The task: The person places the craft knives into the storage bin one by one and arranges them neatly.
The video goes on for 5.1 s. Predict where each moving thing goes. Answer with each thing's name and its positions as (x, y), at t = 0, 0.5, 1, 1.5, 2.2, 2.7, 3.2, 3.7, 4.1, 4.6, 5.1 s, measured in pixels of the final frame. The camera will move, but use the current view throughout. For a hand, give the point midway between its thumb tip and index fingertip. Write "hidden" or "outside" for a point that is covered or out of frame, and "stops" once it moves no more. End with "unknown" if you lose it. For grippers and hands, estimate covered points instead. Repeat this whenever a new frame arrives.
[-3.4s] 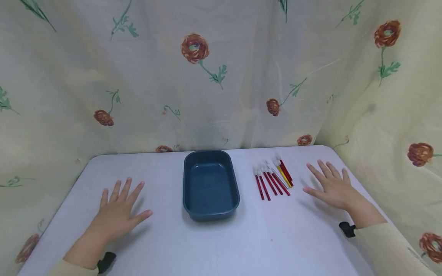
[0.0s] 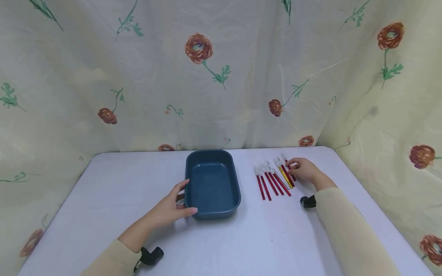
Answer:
red craft knife with clear cap: (289, 168) (291, 168) (295, 170) (297, 169) (289, 162) (274, 160) (251, 162) (229, 168) (214, 172) (202, 176) (198, 182)
right hand: (288, 166) (289, 167) (292, 169) (294, 166) (286, 160) (274, 159) (252, 161) (232, 166) (217, 172) (206, 174) (202, 178)

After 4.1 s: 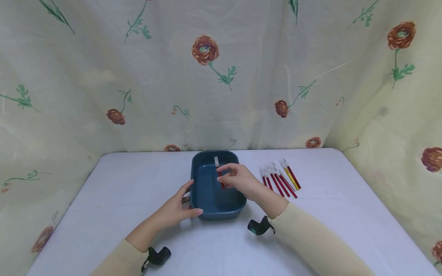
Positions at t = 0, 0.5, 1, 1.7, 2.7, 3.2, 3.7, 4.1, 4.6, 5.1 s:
red craft knife with clear cap: (220, 172) (207, 176) (203, 182) (202, 184) stops
right hand: (223, 172) (211, 175) (207, 179) (207, 180) (213, 175) (231, 169) (255, 165) (277, 161) (289, 165) (293, 172)

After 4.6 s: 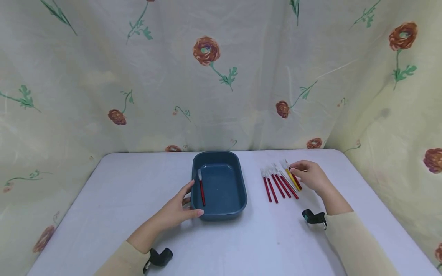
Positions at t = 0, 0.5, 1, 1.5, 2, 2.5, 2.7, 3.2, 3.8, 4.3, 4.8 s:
red craft knife with clear cap: (294, 176) (294, 176) (294, 175) (294, 175) (299, 176) (299, 174) (297, 172) (286, 169) (266, 166) (244, 168) (225, 172)
right hand: (291, 165) (294, 173) (295, 175) (294, 176) (298, 178) (297, 175) (295, 173) (285, 169) (267, 167) (248, 168) (230, 174)

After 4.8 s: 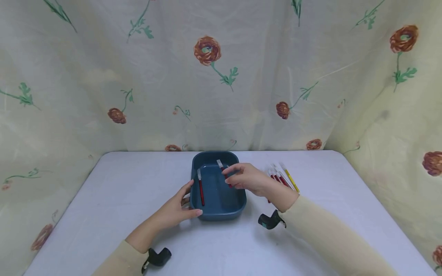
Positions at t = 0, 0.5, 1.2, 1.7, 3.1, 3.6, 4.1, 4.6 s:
red craft knife with clear cap: (224, 172) (214, 180) (208, 184) (205, 186) stops
right hand: (230, 175) (219, 179) (213, 181) (211, 182) (232, 174) (248, 173) (267, 172) (283, 173)

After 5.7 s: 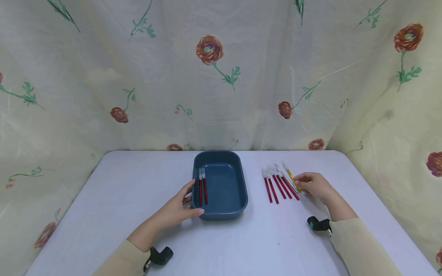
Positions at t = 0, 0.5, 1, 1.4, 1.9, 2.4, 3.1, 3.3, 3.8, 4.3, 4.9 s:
yellow craft knife with clear cap: (292, 177) (293, 178) (295, 176) (298, 177) (298, 176) (294, 172) (270, 170) (262, 171) (240, 171) (223, 176) (211, 180)
right hand: (295, 179) (294, 181) (297, 183) (299, 183) (298, 182) (294, 175) (274, 175) (266, 175) (247, 177) (229, 179) (217, 178)

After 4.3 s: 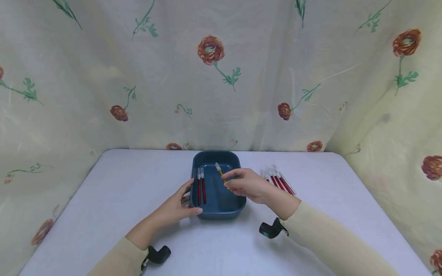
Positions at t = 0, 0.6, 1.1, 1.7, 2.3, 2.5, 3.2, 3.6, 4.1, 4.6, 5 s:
yellow craft knife with clear cap: (222, 176) (210, 179) (208, 182) stops
right hand: (228, 178) (216, 178) (214, 181) (213, 185) (215, 184) (218, 183) (233, 176) (248, 175) (267, 172) (281, 173) (287, 175)

